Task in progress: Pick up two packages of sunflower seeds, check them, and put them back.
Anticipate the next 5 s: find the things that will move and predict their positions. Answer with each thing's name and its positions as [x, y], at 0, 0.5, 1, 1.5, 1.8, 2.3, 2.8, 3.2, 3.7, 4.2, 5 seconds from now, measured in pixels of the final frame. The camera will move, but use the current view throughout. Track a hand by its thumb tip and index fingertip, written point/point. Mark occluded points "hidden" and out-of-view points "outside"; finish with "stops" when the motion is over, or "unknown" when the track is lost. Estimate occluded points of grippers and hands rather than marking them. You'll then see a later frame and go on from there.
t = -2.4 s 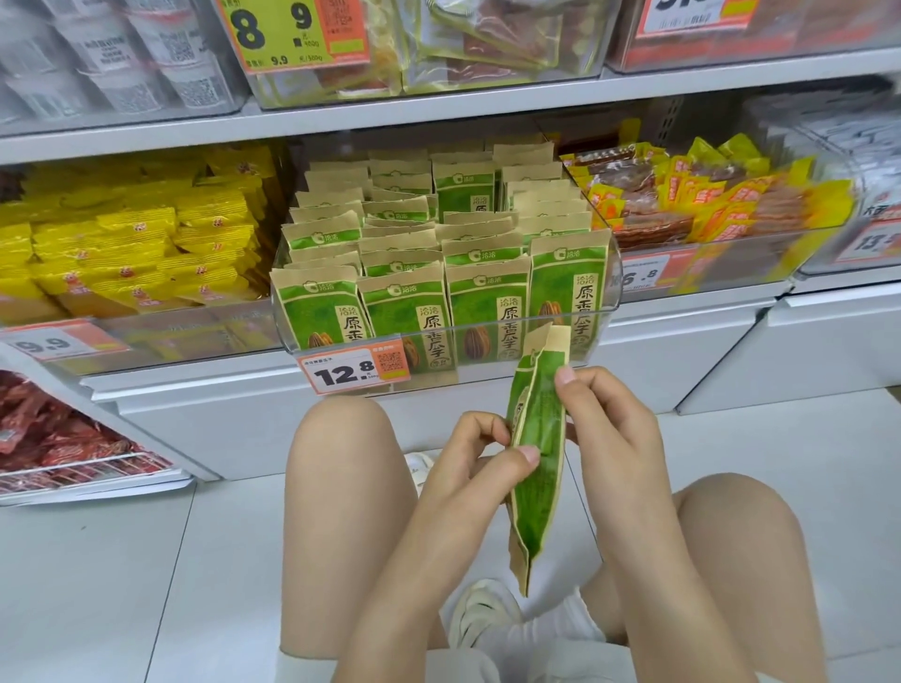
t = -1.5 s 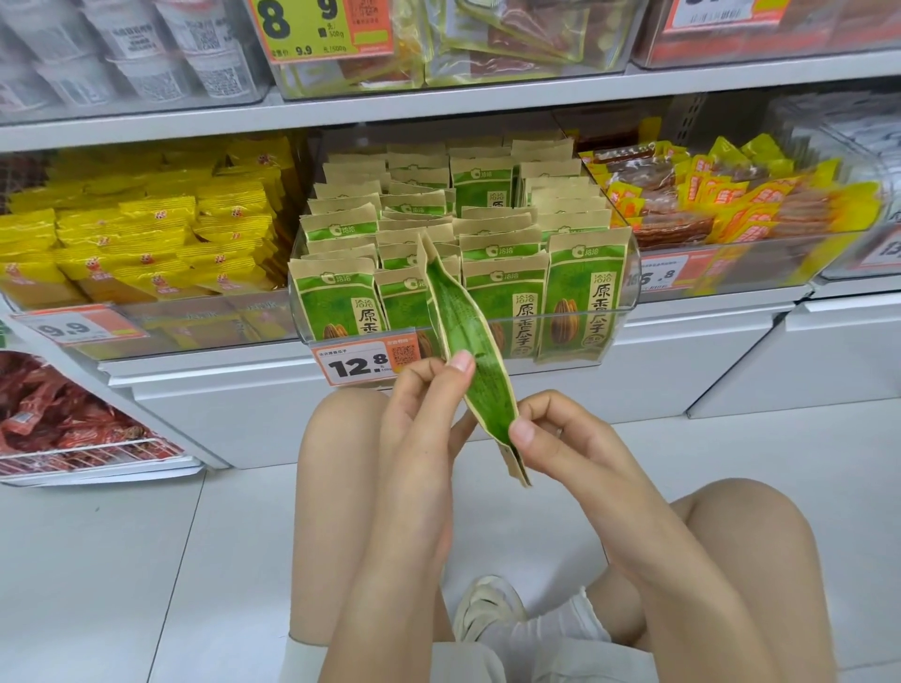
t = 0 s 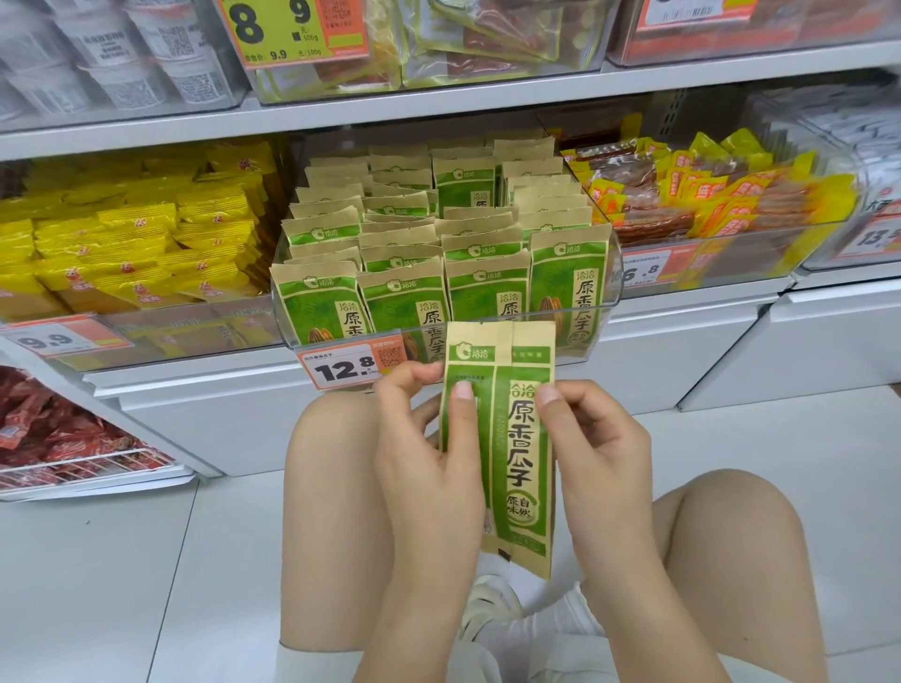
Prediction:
pair of green sunflower seed packets: [500, 444] [498, 453] [483, 460] [490, 468] [511, 456] [453, 369] [440, 369] [433, 371] [429, 379] [521, 309] [488, 136]
left hand: [468, 375]/[448, 369] [475, 386]/[470, 391] [454, 377]/[470, 398] [481, 387]/[480, 404] [526, 409]/[504, 392] [481, 390]/[434, 345] [452, 386]/[432, 353] [446, 380]/[439, 351] [442, 382]/[463, 369] [511, 320]/[515, 302] [481, 210]/[471, 192]
right hand: [539, 388]/[525, 404] [521, 399]/[500, 402] [501, 407]/[488, 420] [502, 394]/[493, 418] [529, 390]/[525, 417] [474, 440]/[499, 430] [486, 430]/[482, 445] [494, 425]/[492, 447] [456, 448]/[453, 446] [556, 320]/[531, 305] [499, 151]/[506, 134]

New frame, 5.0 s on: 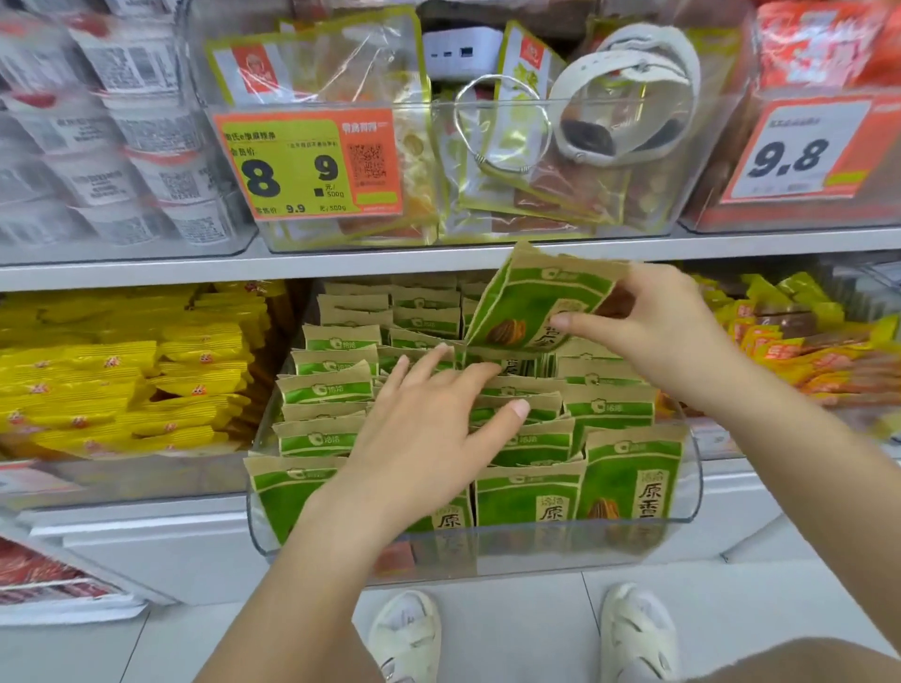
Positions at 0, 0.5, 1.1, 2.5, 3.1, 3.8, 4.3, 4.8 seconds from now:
pair of green sunflower seed packets: [538, 307] [506, 362] [503, 346] [510, 371] stops
pair of green sunflower seed packets: hidden hidden [498, 385] [577, 287] outside outside outside outside
left hand: [525, 396]/[508, 354] [525, 393]/[507, 349] [518, 414]/[509, 381] [508, 377]/[500, 354] [591, 657]/[568, 557] outside/[493, 633] outside outside
right hand: [548, 317]/[555, 293] [528, 327]/[525, 330] [513, 387]/[499, 338] [610, 260]/[618, 263] [684, 472]/[676, 481] outside outside [595, 660]/[575, 678]

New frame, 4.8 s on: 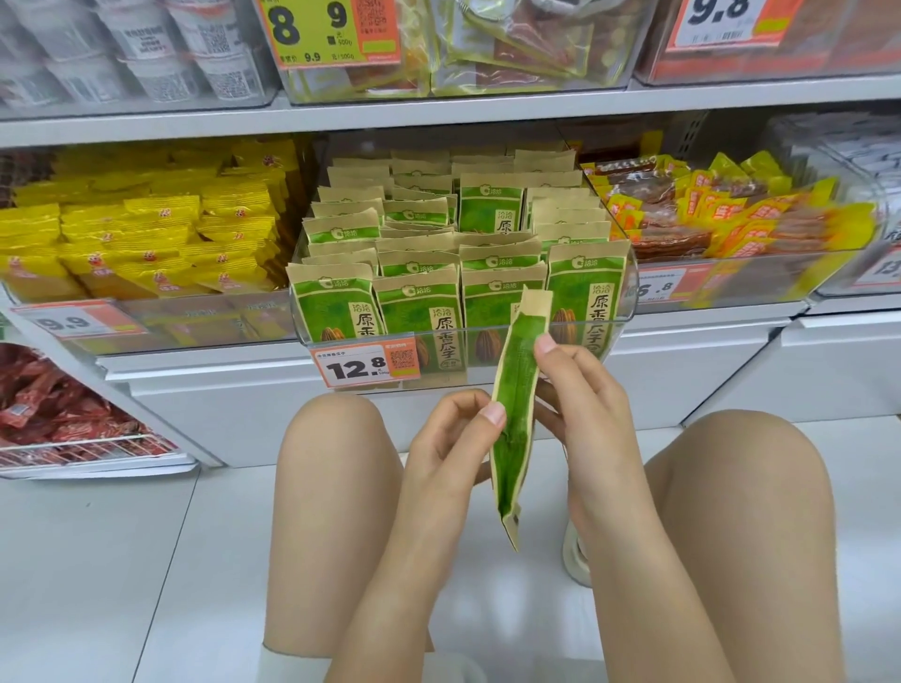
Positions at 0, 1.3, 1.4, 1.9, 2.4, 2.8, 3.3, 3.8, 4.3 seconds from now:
pair of green sunflower seed packets: [517, 411] [464, 377] [464, 377] [439, 367] [527, 437] [512, 445] [510, 457] [491, 460] [492, 459]
left hand: [500, 411]/[509, 410] [447, 378]/[462, 394] [449, 369]/[463, 395] [456, 382]/[449, 365] [495, 404]/[487, 381] [524, 410]/[484, 404] [495, 406]/[490, 413] [480, 397]/[480, 411] [484, 403]/[484, 413]
right hand: [536, 340]/[526, 369] [490, 446]/[488, 462] [492, 446]/[488, 464] [452, 459]/[490, 418] [573, 382]/[545, 399] [543, 392]/[517, 410] [531, 394]/[508, 412] [511, 420]/[497, 420] [500, 408]/[508, 431]

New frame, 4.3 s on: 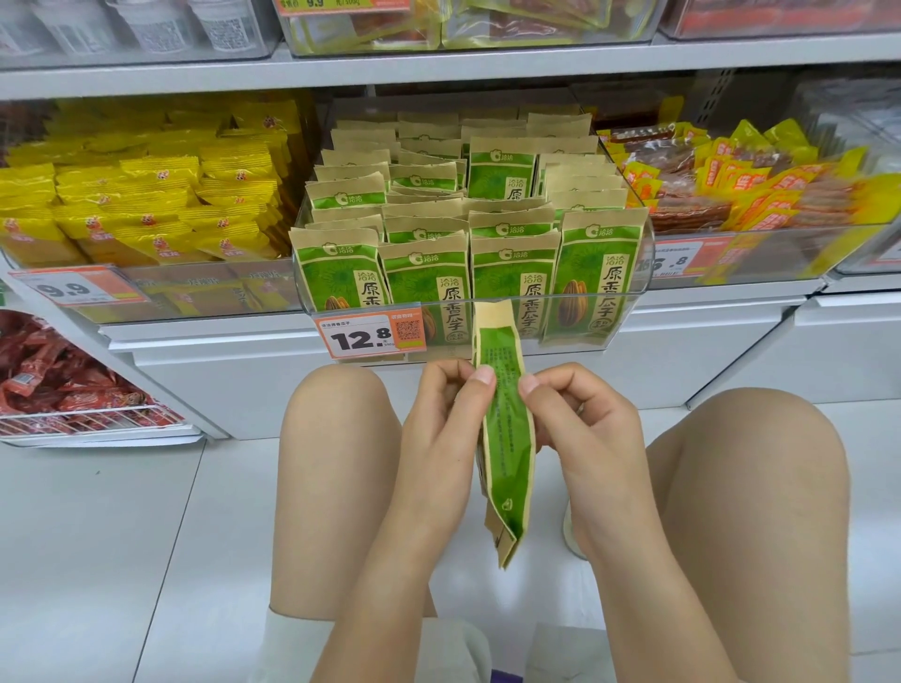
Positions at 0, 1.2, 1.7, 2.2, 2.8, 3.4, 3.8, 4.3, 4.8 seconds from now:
pair of green sunflower seed packets: [503, 427] [469, 336] [460, 330] [565, 257] [554, 70] [512, 165] [518, 173] [512, 174] [506, 174]
pair of green sunflower seed packets: hidden hidden hidden hidden hidden [507, 202] [508, 219] [500, 147] [525, 41]
left hand: [493, 372]/[492, 383] [468, 370]/[501, 367] [472, 354]/[488, 349] [511, 267]/[534, 256] [501, 184]/[496, 203] [514, 172]/[524, 172] [505, 198]/[506, 213] [485, 100]/[494, 116] outside
right hand: [510, 378]/[518, 401] [501, 409]/[501, 419] [462, 420]/[481, 375] [589, 249]/[577, 250] [574, 94]/[570, 78] [512, 155]/[519, 156] [523, 148]/[522, 155] [538, 144]/[525, 128] [530, 105]/[531, 78]

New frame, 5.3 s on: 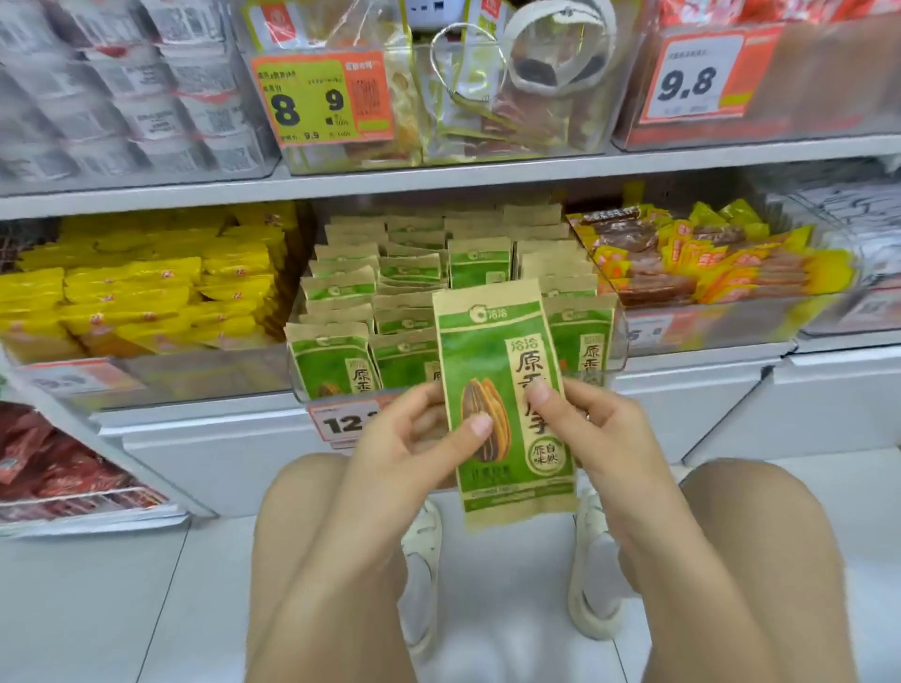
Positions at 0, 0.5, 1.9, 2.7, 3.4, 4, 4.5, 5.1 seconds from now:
pair of green sunflower seed packets: [503, 403] [497, 490] [522, 530] [458, 452] [462, 464] [496, 516] [493, 543] [492, 552]
left hand: [499, 420]/[489, 390] [464, 494]/[474, 464] [503, 495]/[505, 507] [475, 490]/[449, 467] [458, 487]/[457, 466] [464, 501]/[497, 495] [496, 489]/[466, 481] [468, 481]/[470, 486]
right hand: [536, 394]/[509, 386] [523, 481]/[501, 467] [536, 466]/[512, 489] [491, 552]/[490, 524] [490, 537]/[493, 535] [537, 480]/[510, 464] [527, 485]/[509, 496] [512, 493]/[493, 489]

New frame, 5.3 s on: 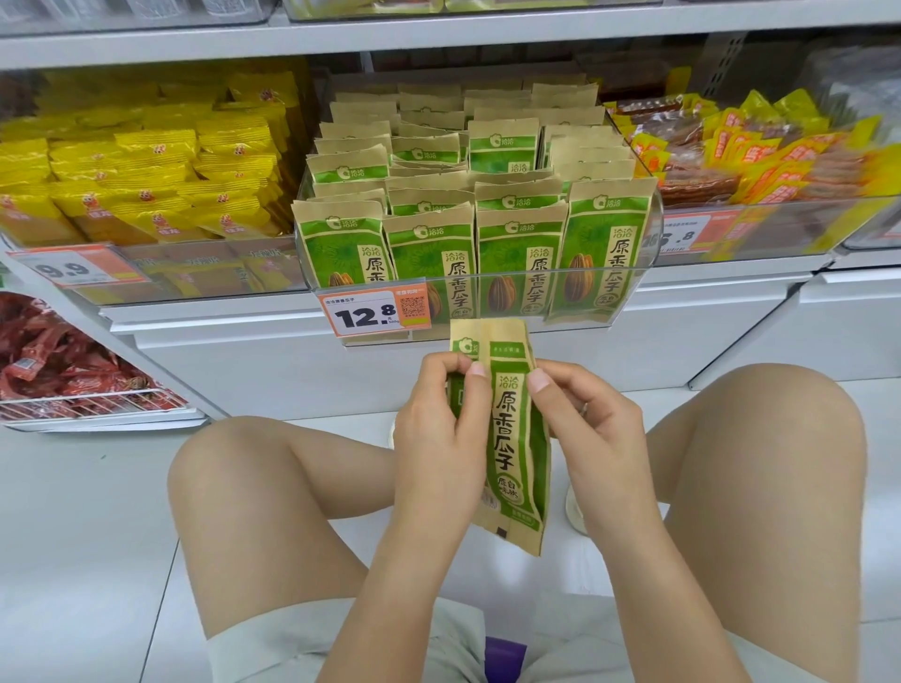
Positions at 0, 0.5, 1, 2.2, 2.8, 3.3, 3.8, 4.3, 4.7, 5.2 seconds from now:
pair of green sunflower seed packets: [504, 431] [509, 432] [535, 418] [485, 336] [446, 315] [545, 243] outside [514, 156] [513, 163] [521, 121]
pair of green sunflower seed packets: hidden hidden hidden hidden hidden hidden hidden [515, 157] [515, 157] [517, 136]
left hand: [476, 360]/[484, 371] [511, 374]/[484, 387] [551, 399]/[515, 393] [495, 364]/[479, 374] [486, 356]/[480, 328] [516, 286]/[532, 255] [489, 142]/[488, 141] [499, 154]/[498, 174] [513, 154]/[512, 165] [506, 137]/[515, 147]
right hand: [523, 374]/[509, 368] [522, 384]/[514, 392] [552, 366]/[550, 380] [512, 400]/[514, 416] [484, 421]/[500, 412] [579, 231]/[559, 224] outside [530, 134]/[529, 124] [521, 139]/[528, 141] [544, 116]/[544, 129]

